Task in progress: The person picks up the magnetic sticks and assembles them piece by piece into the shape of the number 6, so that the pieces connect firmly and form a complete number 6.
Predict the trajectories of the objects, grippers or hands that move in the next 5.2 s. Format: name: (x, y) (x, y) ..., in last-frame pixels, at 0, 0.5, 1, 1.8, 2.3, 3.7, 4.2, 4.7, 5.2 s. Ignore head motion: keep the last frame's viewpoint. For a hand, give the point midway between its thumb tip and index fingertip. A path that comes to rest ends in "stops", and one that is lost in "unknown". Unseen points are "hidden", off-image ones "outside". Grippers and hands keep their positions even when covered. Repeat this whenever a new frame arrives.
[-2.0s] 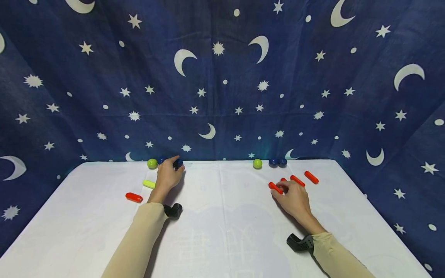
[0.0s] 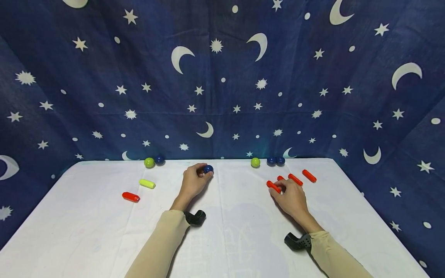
red magnetic stick: (274, 187) (261, 176) (235, 168) (220, 168) stops
lime green magnetic ball: (255, 162) (255, 162) (255, 162) (255, 162) (255, 162) (238, 166) (232, 169) stops
right hand: (275, 188) (261, 177) (234, 169) (220, 171) (230, 164) (238, 165) (231, 169) stops

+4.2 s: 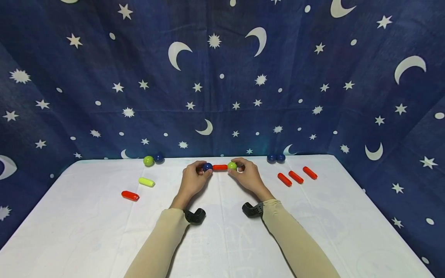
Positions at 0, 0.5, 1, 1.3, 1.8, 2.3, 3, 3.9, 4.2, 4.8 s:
yellow-green magnetic stick: (147, 182) (147, 182) (147, 182) (147, 182) (147, 182) (147, 182) (146, 182) (157, 174) (177, 172) (205, 173)
left hand: (210, 167) (209, 166) (208, 165) (205, 164) (169, 160) (149, 176) (149, 182) (159, 173) (180, 171) (209, 173)

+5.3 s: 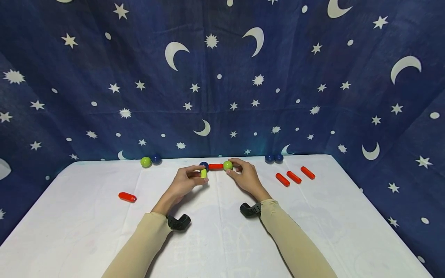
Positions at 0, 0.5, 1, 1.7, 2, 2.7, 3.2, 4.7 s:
lime green magnetic ball: (146, 162) (146, 162) (146, 162) (146, 162) (146, 162) (148, 164) (148, 165) (201, 184)
left hand: (207, 174) (208, 176) (197, 169) (146, 157) (144, 160) (145, 165) (146, 165) (204, 187)

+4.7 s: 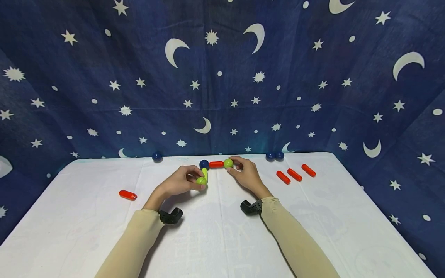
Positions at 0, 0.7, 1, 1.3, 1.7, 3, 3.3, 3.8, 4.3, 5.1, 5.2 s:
left hand: (204, 184) (210, 187) (210, 188) (210, 186) (210, 185) (192, 170) (169, 165) (134, 184) (133, 193) stops

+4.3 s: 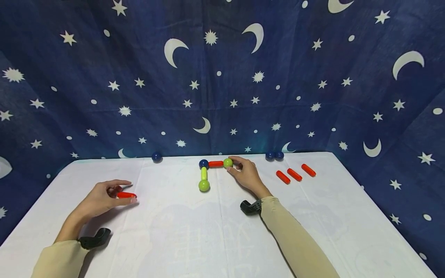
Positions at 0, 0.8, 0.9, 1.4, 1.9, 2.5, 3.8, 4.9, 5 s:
red magnetic stick: (127, 195) (129, 192) (129, 192) (143, 186) (192, 198) (204, 197) stops
left hand: (133, 193) (133, 191) (134, 191) (148, 188) (195, 200) (209, 199) (209, 199) (175, 169) (166, 162)

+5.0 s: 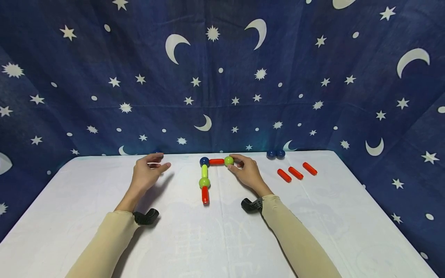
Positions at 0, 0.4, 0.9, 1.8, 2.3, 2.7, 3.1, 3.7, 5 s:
dark blue magnetic ball: (158, 154) (157, 154) (166, 156) (204, 210) (205, 209) (206, 209) (205, 210) (203, 206) (203, 202)
left hand: (167, 159) (159, 152) (168, 156) (208, 215) (208, 213) (208, 206) (209, 181) (209, 179) (206, 175)
right hand: (230, 161) (230, 161) (230, 161) (230, 161) (230, 161) (230, 161) (230, 161) (229, 159) (273, 167)

